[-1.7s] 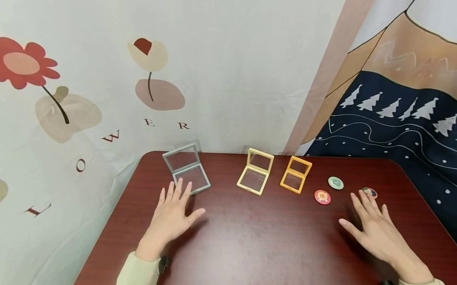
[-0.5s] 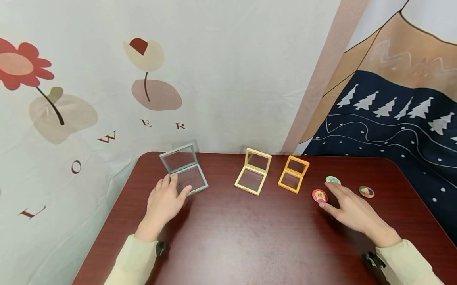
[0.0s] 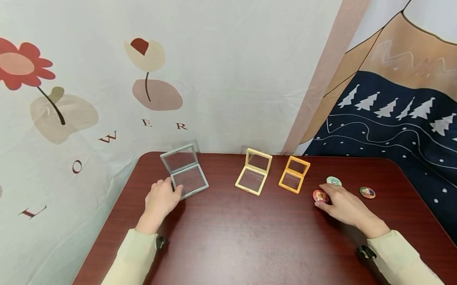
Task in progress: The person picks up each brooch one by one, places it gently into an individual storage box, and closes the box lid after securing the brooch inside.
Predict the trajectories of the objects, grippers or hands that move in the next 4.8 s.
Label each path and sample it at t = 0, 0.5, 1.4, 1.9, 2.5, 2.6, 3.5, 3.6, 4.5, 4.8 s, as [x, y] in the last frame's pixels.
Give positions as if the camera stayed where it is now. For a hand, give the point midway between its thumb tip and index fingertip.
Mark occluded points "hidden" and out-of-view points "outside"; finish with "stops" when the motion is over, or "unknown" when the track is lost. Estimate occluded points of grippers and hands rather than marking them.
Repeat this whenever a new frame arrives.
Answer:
gray hinged display box: [185, 171] [185, 171] [185, 172] [185, 173] [186, 176] [186, 177] [189, 184] [189, 185] [196, 195] [198, 197]
round red brooch: [321, 196] [320, 197] [321, 196] [322, 196] [323, 193] [322, 192] [318, 188] [316, 187] [290, 187] [277, 187]
left hand: [169, 184] [169, 194] [169, 195] [169, 197] [169, 201] [169, 201] [171, 208] [171, 209] [175, 219] [176, 220]
right hand: [312, 195] [311, 197] [311, 197] [313, 196] [315, 193] [315, 192] [311, 188] [309, 187] [281, 187] [269, 188]

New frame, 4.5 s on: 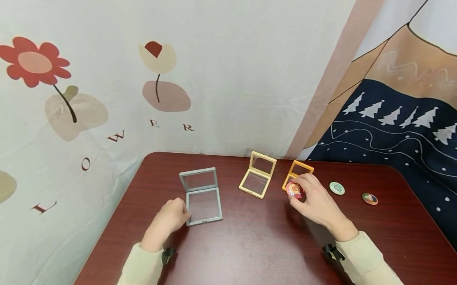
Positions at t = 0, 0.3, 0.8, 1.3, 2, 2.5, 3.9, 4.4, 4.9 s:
gray hinged display box: [201, 196] [203, 198] [206, 202] stops
round red brooch: [294, 190] [282, 190] [264, 191] [246, 195] [220, 205] [210, 211] stops
right hand: [285, 190] [273, 190] [255, 192] [238, 197] [212, 206] [201, 212] [202, 212] [212, 192] [215, 184]

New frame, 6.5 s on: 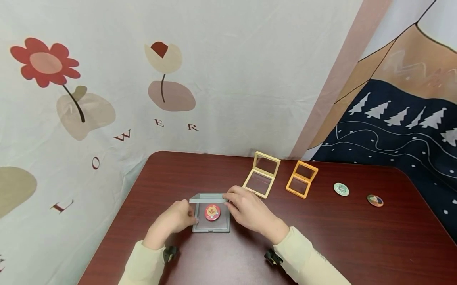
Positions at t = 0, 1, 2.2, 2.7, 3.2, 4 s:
right hand: [217, 202] [219, 224] [221, 230] [222, 232] [222, 232] [233, 216]

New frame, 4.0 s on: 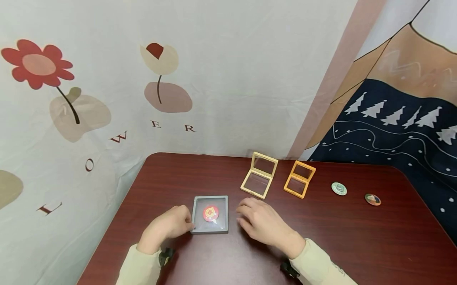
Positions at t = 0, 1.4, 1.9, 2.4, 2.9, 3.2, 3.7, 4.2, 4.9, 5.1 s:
pale yellow hinged display box: [260, 175] [260, 175] [260, 175] [260, 175] [260, 175] [260, 175] [260, 175] [260, 177] [261, 183] [261, 184]
round mint green brooch: [339, 188] [339, 188] [339, 188] [339, 188] [339, 188] [339, 188] [339, 187] [340, 182] [340, 178] [338, 178]
left hand: [181, 229] [220, 181] [237, 171] [238, 178] [238, 184] [238, 185] [237, 186] [238, 191] [240, 197] [241, 199]
right hand: [231, 217] [310, 195] [326, 186] [329, 184] [331, 187] [332, 188] [333, 189] [334, 183] [332, 177] [330, 177]

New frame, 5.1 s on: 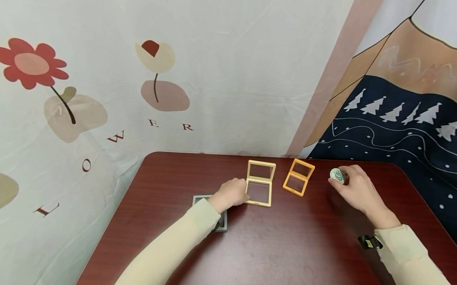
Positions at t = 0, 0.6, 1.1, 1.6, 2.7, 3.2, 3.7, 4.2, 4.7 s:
pale yellow hinged display box: [260, 183] [260, 187] [260, 190] [261, 194] [262, 200] stops
round mint green brooch: [337, 176] [326, 178] [312, 182] [295, 186] [267, 200] [261, 206] stops
left hand: [240, 198] [241, 203] [240, 207] [240, 212] [238, 220] stops
right hand: [329, 175] [318, 177] [303, 182] [286, 186] [258, 200] [252, 207] [252, 210] [253, 209] [266, 188]

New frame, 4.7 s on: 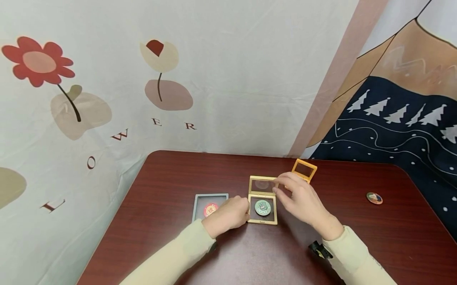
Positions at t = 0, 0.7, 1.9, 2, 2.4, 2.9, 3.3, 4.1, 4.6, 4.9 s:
right hand: [268, 188] [269, 183] [270, 208] [270, 208] [270, 213] [270, 218] [270, 223] [272, 226] [274, 221] [298, 211]

